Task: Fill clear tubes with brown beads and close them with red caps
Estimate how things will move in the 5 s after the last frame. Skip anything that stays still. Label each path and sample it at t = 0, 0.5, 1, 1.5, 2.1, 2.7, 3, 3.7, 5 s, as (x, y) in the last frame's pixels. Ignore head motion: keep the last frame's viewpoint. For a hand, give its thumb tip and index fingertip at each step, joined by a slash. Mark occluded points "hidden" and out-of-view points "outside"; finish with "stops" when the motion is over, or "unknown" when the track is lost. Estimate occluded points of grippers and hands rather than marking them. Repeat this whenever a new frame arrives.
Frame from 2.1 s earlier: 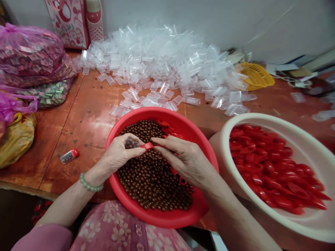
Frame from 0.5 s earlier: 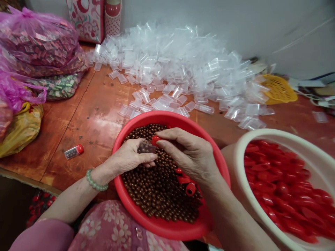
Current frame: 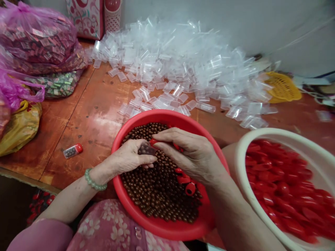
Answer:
clear plastic tube: (146, 149) (147, 144) (153, 148) (149, 150) (143, 152) (150, 145) (150, 145) (149, 146) (146, 146)
red cap: (153, 142) (165, 136) (166, 131) (163, 133) (165, 134) (156, 133) (154, 135) (166, 145) (150, 138)
left hand: (158, 160)/(154, 157) (154, 157)/(159, 143) (165, 148)/(166, 159) (162, 144)/(168, 153) (154, 123)/(161, 145) (165, 155)/(167, 148) (167, 155)/(165, 152) (160, 154)/(161, 149) (157, 147)/(156, 147)
right hand: (154, 145)/(149, 142) (167, 139)/(164, 131) (172, 134)/(172, 126) (172, 133)/(171, 125) (173, 134)/(173, 125) (164, 134)/(162, 126) (163, 134)/(160, 127) (171, 146)/(161, 144) (138, 152)/(144, 130)

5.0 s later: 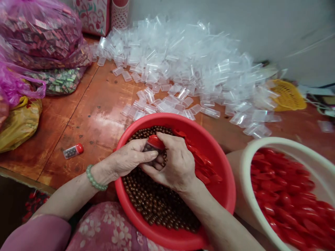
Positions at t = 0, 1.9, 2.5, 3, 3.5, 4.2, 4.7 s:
clear plastic tube: (150, 150) (89, 144) stops
red cap: (155, 142) (98, 142) stops
clear plastic tube: hidden hidden (171, 119) (145, 152) (154, 167) (160, 168) (159, 150)
right hand: (143, 156)/(153, 135) (168, 113)/(169, 111) (169, 121)/(170, 108) (140, 157)/(143, 155) (143, 164)/(146, 169) (191, 143)/(183, 142) (178, 149)/(172, 147)

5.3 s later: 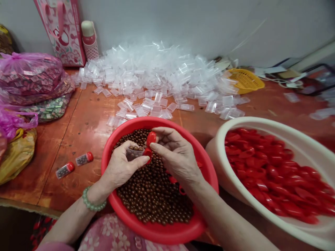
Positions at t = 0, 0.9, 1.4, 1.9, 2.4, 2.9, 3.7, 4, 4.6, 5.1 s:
clear plastic tube: (135, 154) (139, 156) (139, 157) (139, 159) (139, 156) (136, 152) (134, 154) (132, 156) (130, 163) (128, 161)
red cap: (151, 141) (149, 163) (152, 145) (144, 150) (153, 144) (147, 139) (137, 146) (136, 145) (132, 147) (130, 150)
left hand: (151, 159)/(143, 154) (149, 162)/(139, 161) (151, 166)/(145, 162) (149, 166)/(146, 165) (148, 164)/(146, 162) (142, 158)/(146, 155) (144, 161)/(144, 158) (138, 156)/(141, 158) (133, 149)/(141, 158) (125, 141)/(132, 153)
right hand: (150, 145)/(153, 131) (145, 160)/(142, 163) (152, 149)/(152, 140) (144, 154)/(142, 149) (151, 150)/(149, 144) (144, 143)/(146, 136) (136, 149)/(137, 146) (125, 171)/(132, 141) (124, 166)/(126, 144) (124, 168)/(121, 145)

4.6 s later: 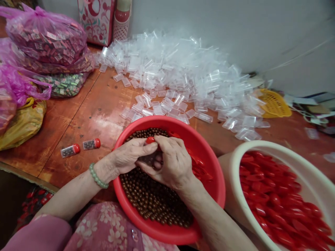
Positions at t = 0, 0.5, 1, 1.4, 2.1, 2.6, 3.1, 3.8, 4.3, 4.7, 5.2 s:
clear plastic tube: (147, 157) (142, 154) (103, 155) (98, 153) (92, 151) (87, 150) stops
red cap: (151, 141) (145, 143) (113, 153) (96, 152) (100, 151) (96, 152) stops
clear plastic tube: hidden hidden hidden hidden (154, 104) (142, 144) (146, 170) (151, 164) (152, 153) (151, 154) (150, 150)
red cap: hidden hidden hidden hidden hidden hidden hidden hidden (176, 149) (169, 135) (181, 143)
left hand: (163, 143)/(164, 155) (145, 133)/(150, 147) (120, 143)/(134, 146) (94, 149)/(100, 145) (105, 146)/(107, 138) (125, 157)/(136, 153) (141, 172)/(143, 164) (155, 169)/(161, 165) (158, 162)/(162, 158) (159, 163)/(160, 156) (166, 160)/(159, 152)
right hand: (139, 158)/(152, 137) (137, 161)/(144, 136) (146, 156)/(162, 130) (158, 109)/(155, 110) (148, 106)/(147, 100) (139, 146)/(141, 148) (140, 164)/(143, 165) (148, 153)/(144, 155) (178, 142)/(174, 141) (168, 138)/(167, 138) (193, 136)/(188, 133)

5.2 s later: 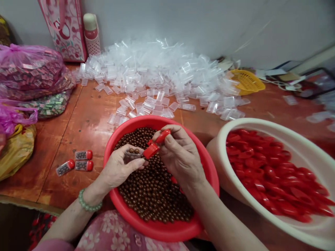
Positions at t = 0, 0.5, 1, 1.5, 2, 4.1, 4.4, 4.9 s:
clear plastic tube: (134, 154) (125, 150) (132, 154) (135, 156) (135, 156) hidden hidden (64, 156)
red cap: (157, 142) (142, 150) (148, 149) (143, 148) (144, 145) hidden hidden (72, 152)
left hand: (148, 161)/(143, 154) (141, 154)/(133, 150) (145, 158)/(140, 154) (146, 163)/(144, 160) (145, 162)/(144, 157) (74, 151)/(77, 157) (75, 154)/(71, 156) (123, 129)/(128, 125)
right hand: (163, 135)/(162, 132) (144, 149)/(135, 144) (146, 152)/(139, 143) (142, 148)/(136, 143) (144, 146)/(139, 140) (130, 115)/(131, 116) (127, 119)/(130, 116) (122, 108)/(124, 105)

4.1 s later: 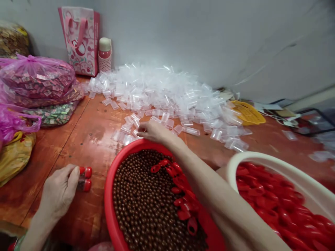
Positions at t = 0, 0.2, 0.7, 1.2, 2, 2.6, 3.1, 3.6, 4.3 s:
clear plastic tube: hidden hidden (132, 122) (136, 164) (149, 184) (161, 204) stops
clear plastic tube: hidden hidden hidden hidden (140, 176) (144, 195) (148, 213) (149, 182) hidden
left hand: (75, 168)/(76, 175) (74, 171)/(69, 171) (128, 147)/(134, 144) (126, 142)/(128, 140) (134, 179)/(137, 173) (138, 186)/(134, 191) (143, 224)/(155, 223) (151, 192)/(159, 184) (132, 177)/(135, 176)
right hand: (138, 135)/(137, 135) (133, 136)/(135, 134) (130, 127)/(132, 123) (137, 159)/(135, 159) (137, 179)/(133, 181) (153, 207)/(156, 212) (155, 203)/(159, 208) (152, 184)/(147, 186) (167, 186)/(162, 187)

